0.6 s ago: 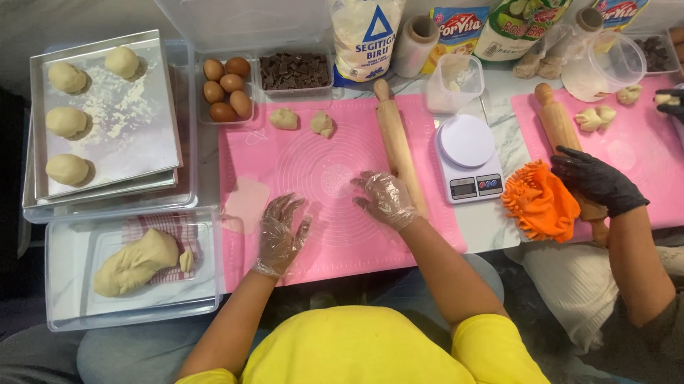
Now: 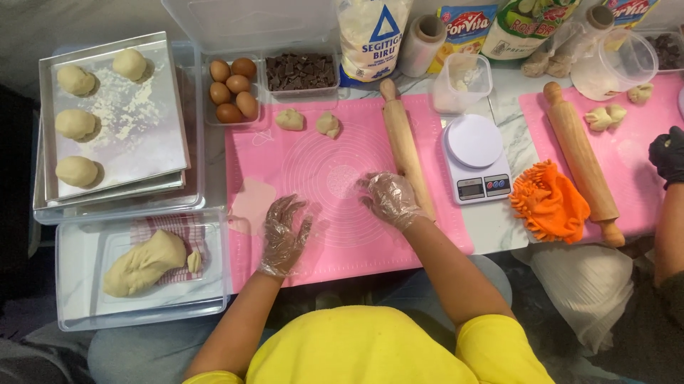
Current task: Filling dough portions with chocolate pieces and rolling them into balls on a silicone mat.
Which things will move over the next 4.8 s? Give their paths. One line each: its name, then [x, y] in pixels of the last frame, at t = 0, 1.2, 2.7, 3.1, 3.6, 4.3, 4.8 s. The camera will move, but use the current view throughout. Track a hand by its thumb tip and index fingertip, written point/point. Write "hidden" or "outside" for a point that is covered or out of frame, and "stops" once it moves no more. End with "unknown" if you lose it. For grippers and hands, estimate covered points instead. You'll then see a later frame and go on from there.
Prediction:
small dough piece: [328, 125] [328, 125] [328, 125] [328, 125] [328, 125] [329, 121] [332, 141]
left hand: [310, 217]/[304, 203] [306, 211]/[296, 195] [299, 199]/[280, 176] [309, 203]/[289, 179] [305, 200]/[287, 179] [331, 129]/[329, 119] [339, 140]/[332, 133]

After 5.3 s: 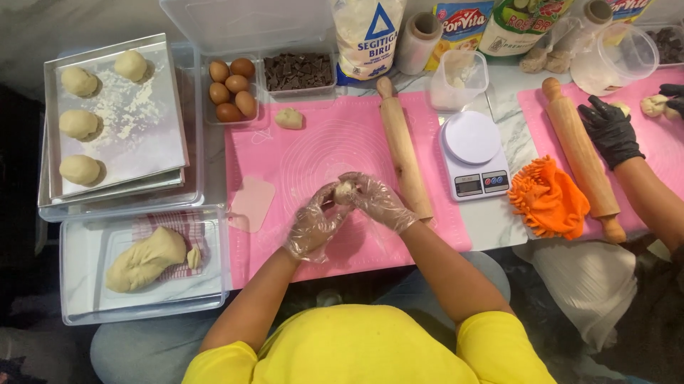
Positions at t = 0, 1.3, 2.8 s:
small dough piece: [344, 192] hidden [336, 208]
left hand: [350, 208]/[339, 182] [316, 213]/[302, 198] [326, 215]/[327, 201]
right hand: [343, 196]/[339, 176] [336, 201]/[343, 196] [329, 208]/[334, 194]

